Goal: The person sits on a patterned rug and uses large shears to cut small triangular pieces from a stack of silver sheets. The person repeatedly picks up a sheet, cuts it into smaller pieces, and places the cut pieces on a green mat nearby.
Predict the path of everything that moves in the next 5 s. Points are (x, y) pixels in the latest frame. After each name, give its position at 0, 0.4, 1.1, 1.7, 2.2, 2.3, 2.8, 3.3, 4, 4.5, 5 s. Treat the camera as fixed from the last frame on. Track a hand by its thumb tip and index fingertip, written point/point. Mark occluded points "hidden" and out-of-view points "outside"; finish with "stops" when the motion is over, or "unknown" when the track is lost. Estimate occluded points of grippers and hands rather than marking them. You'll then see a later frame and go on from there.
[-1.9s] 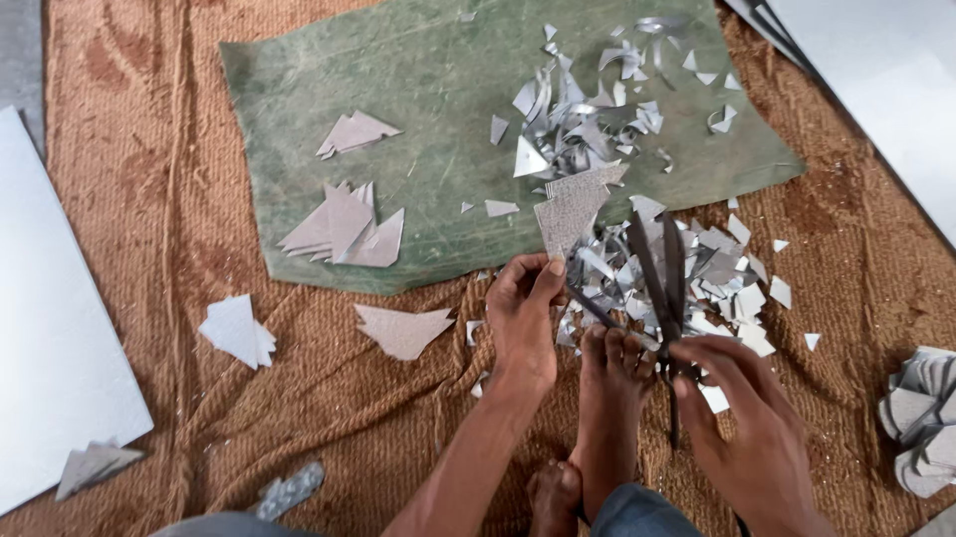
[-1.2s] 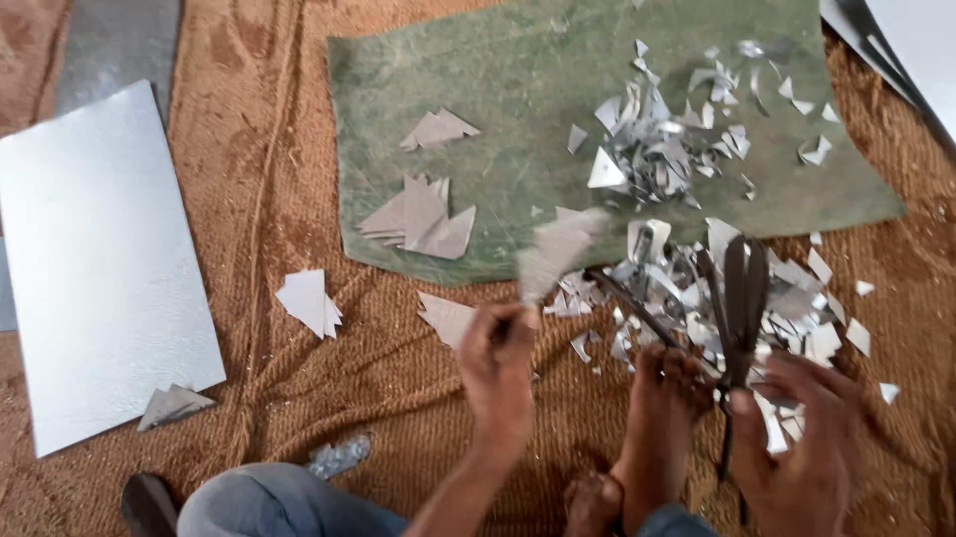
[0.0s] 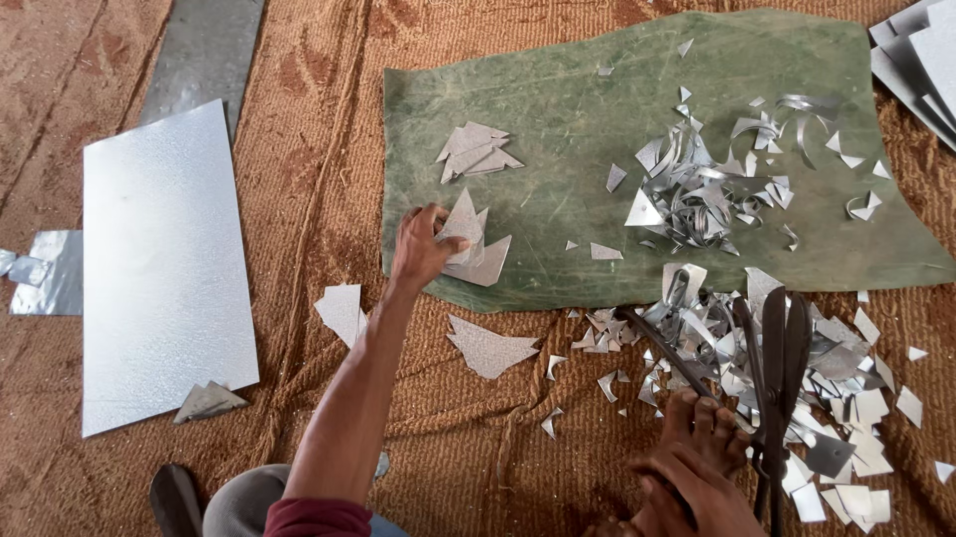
triangular silver sheet stack, cut with notches: (460, 231) (496, 254) (670, 455) (651, 448) (711, 445) (718, 446) (747, 445) (751, 349) (763, 313) (764, 319) (771, 318)
left hand: (463, 243)/(439, 208) (492, 257)/(479, 252) (496, 359)/(498, 321) (626, 436)/(624, 415) (700, 469)/(671, 410) (714, 468)/(677, 402) (733, 486)/(680, 401) (707, 373)/(711, 315) (723, 339)/(740, 286) (724, 340)/(745, 285) (730, 336)/(744, 280)
right hand: (656, 478)/(637, 465) (766, 492)/(749, 459) (706, 455)/(709, 444) (685, 464)/(685, 435) (748, 481)/(749, 441) (755, 492)/(756, 445) (760, 500)/(765, 460) (744, 530)/(795, 494) outside/(758, 498) (736, 526)/(731, 489) outside/(726, 501)

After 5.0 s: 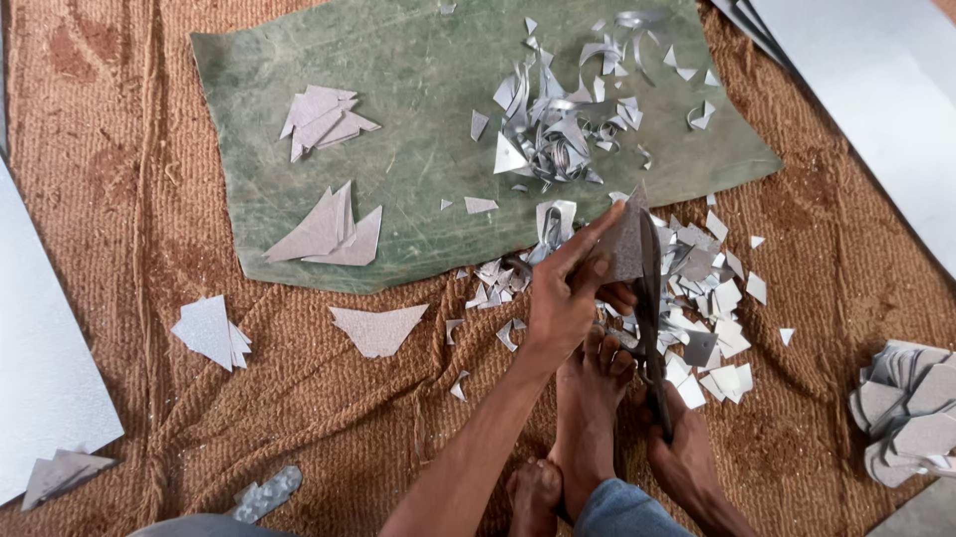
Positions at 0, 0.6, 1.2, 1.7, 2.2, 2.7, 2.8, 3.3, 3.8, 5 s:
triangular silver sheet stack, cut with notches: (624, 242) (635, 219) (666, 250) (666, 249) (665, 262) (667, 260) (666, 260) (671, 261) (584, 332) (565, 224)
left hand: (608, 262)/(611, 208) (604, 225)/(605, 235) (631, 233)/(612, 240) (611, 246)/(627, 212) (622, 256)/(632, 226) (621, 261)/(635, 233) (614, 264)/(629, 231) (622, 260)/(635, 209) (568, 317)/(590, 309) (541, 223)/(551, 235)
right hand: (663, 436)/(639, 406) (671, 461)/(665, 385) (662, 469)/(662, 389) (659, 423)/(645, 403) (665, 439)/(661, 389) (665, 430)/(659, 392) (666, 432)/(665, 390) (673, 436)/(672, 396) (664, 375)/(673, 337) (643, 421)/(648, 418)

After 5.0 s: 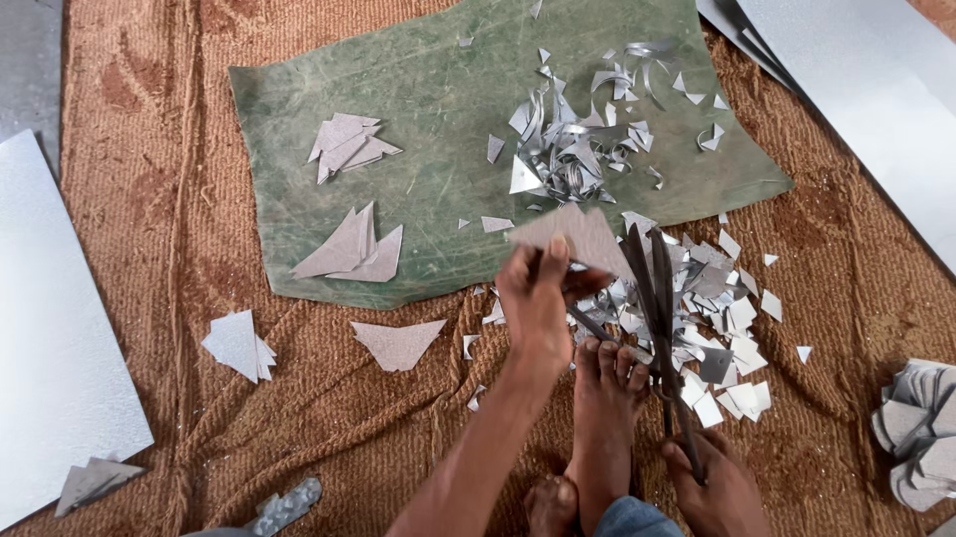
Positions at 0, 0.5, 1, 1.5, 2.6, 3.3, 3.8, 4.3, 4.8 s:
triangular silver sheet stack, cut with notches: (580, 242) (619, 243) (625, 246) (627, 247) (617, 303) (591, 270) (597, 314) (550, 305) (557, 291)
left hand: (556, 241)/(565, 253) (610, 239)/(612, 262) (617, 244)/(623, 255) (618, 244)/(617, 263) (611, 316)/(619, 325) (579, 287)/(590, 283) (575, 320)/(572, 334) (534, 303)/(529, 313) (531, 317)/(531, 307)
right hand: (661, 441)/(666, 438) (680, 445)/(681, 416) (673, 454)/(654, 422) (684, 451)/(659, 429) (666, 470)/(667, 401) (674, 452)/(710, 388) (670, 347)/(643, 351) (582, 322)/(573, 325) (596, 313)/(591, 310)

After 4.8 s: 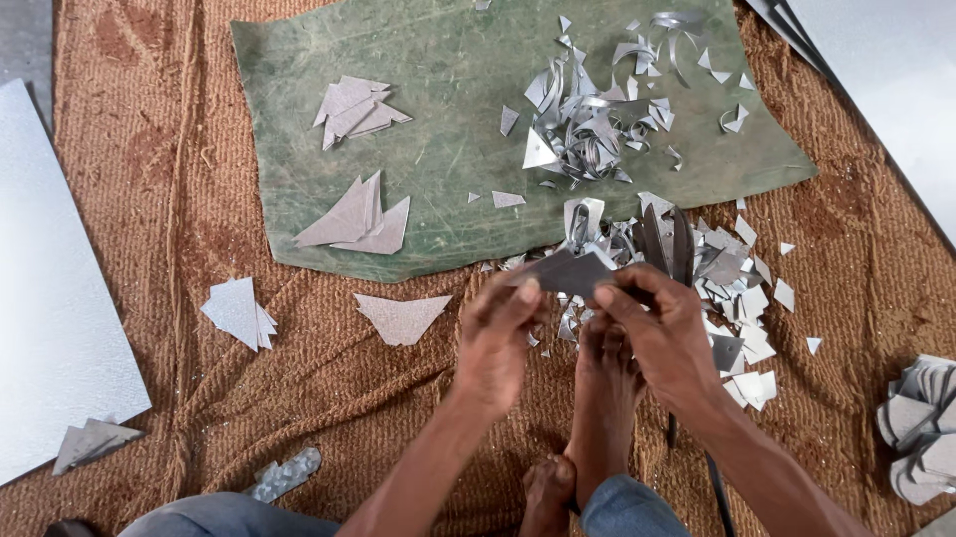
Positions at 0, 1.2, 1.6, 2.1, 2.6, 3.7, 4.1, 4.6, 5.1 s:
triangular silver sheet stack, cut with notches: (565, 272) (685, 213) (689, 218) (687, 218) (693, 214) (720, 270) (718, 271) (720, 276) (723, 281)
left hand: (537, 297)/(538, 287) (650, 253)/(639, 251) (655, 260)/(643, 260) (648, 263)/(640, 261) (636, 275)/(638, 261) (647, 272)/(647, 267) (639, 275)/(646, 273) (622, 282)/(636, 274) (638, 287)/(648, 281)
right hand: (604, 295)/(598, 293) (674, 424)/(669, 407) (688, 451)/(670, 397) (673, 431)/(653, 409) (679, 433)/(656, 413) (679, 468)/(679, 383) (670, 460)/(656, 402) (673, 457)/(669, 385) (684, 441)/(677, 391)

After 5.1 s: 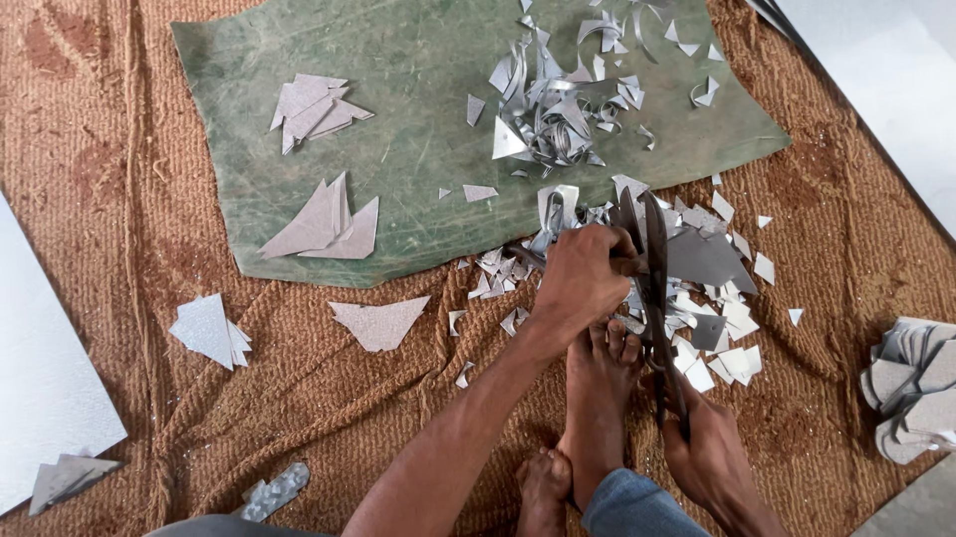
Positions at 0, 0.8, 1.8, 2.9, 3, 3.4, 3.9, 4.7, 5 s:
triangular silver sheet stack, cut with notches: (702, 258) (406, 210) (343, 207) (319, 98) (320, 92) (296, 97) stops
flat textured silver triangle: (379, 322) (379, 322) (565, 352) (605, 418) (606, 416) (612, 412) (509, 372) (485, 343) (504, 337)
triangular silver sheet stack: (306, 224) (306, 224) (306, 224) (306, 224) (306, 224) (306, 224) (304, 206) (287, 196) (277, 213)
left hand: (619, 269)/(629, 262) (383, 250)/(386, 240) (551, 370)/(564, 347) (346, 148)/(359, 112) (326, 117)/(344, 72) (345, 232)/(312, 187) (344, 217)/(311, 181) (322, 201)/(296, 169) (321, 197)/(303, 174)
right hand: (675, 417)/(665, 369) (660, 364)/(668, 359) (669, 378)/(674, 357) (631, 396)/(630, 401) (630, 395)/(629, 402) (637, 389)/(643, 394) (532, 368)/(547, 359) (509, 336)/(516, 322) (538, 343)/(532, 329)

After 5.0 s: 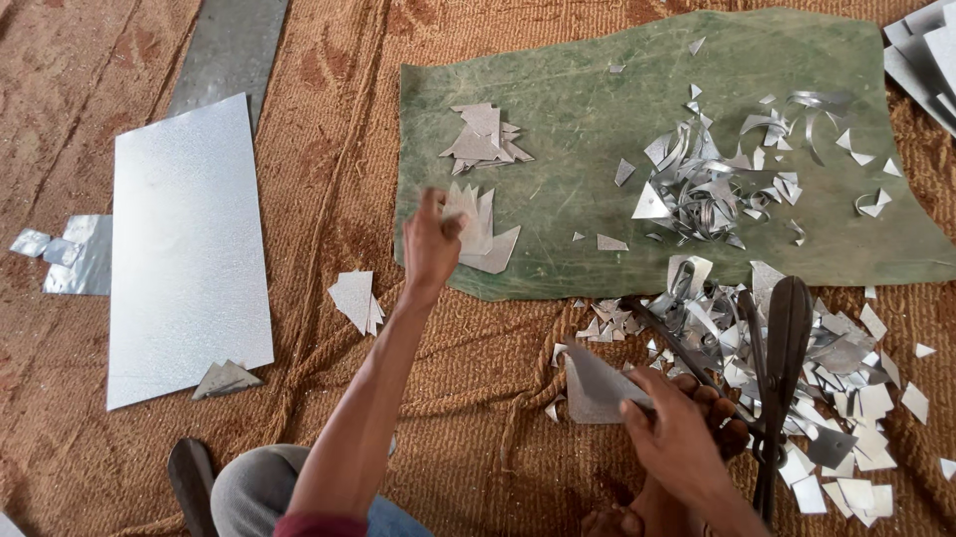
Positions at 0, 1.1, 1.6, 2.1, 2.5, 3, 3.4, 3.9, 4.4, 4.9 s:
triangular silver sheet stack: (459, 218) (776, 420) (887, 488) (706, 283) (750, 307) (752, 312) (751, 317) (754, 317) (754, 323) (799, 327)
left hand: (464, 219)/(455, 197) (742, 450)/(731, 396) (862, 505)/(849, 432) (682, 309)/(685, 253) (707, 325)/(728, 271) (714, 335)/(753, 276) (715, 337)/(755, 279) (726, 338)/(756, 279) (738, 358)/(731, 360) (761, 301)/(756, 278)
right hand: (625, 408)/(621, 393) (799, 441)/(817, 394) (785, 458)/(808, 428) (731, 498)/(754, 489) outside/(772, 496) outside/(762, 481) outside/(760, 490) (748, 524)/(729, 496) (756, 533)/(742, 492) outside/(753, 476)

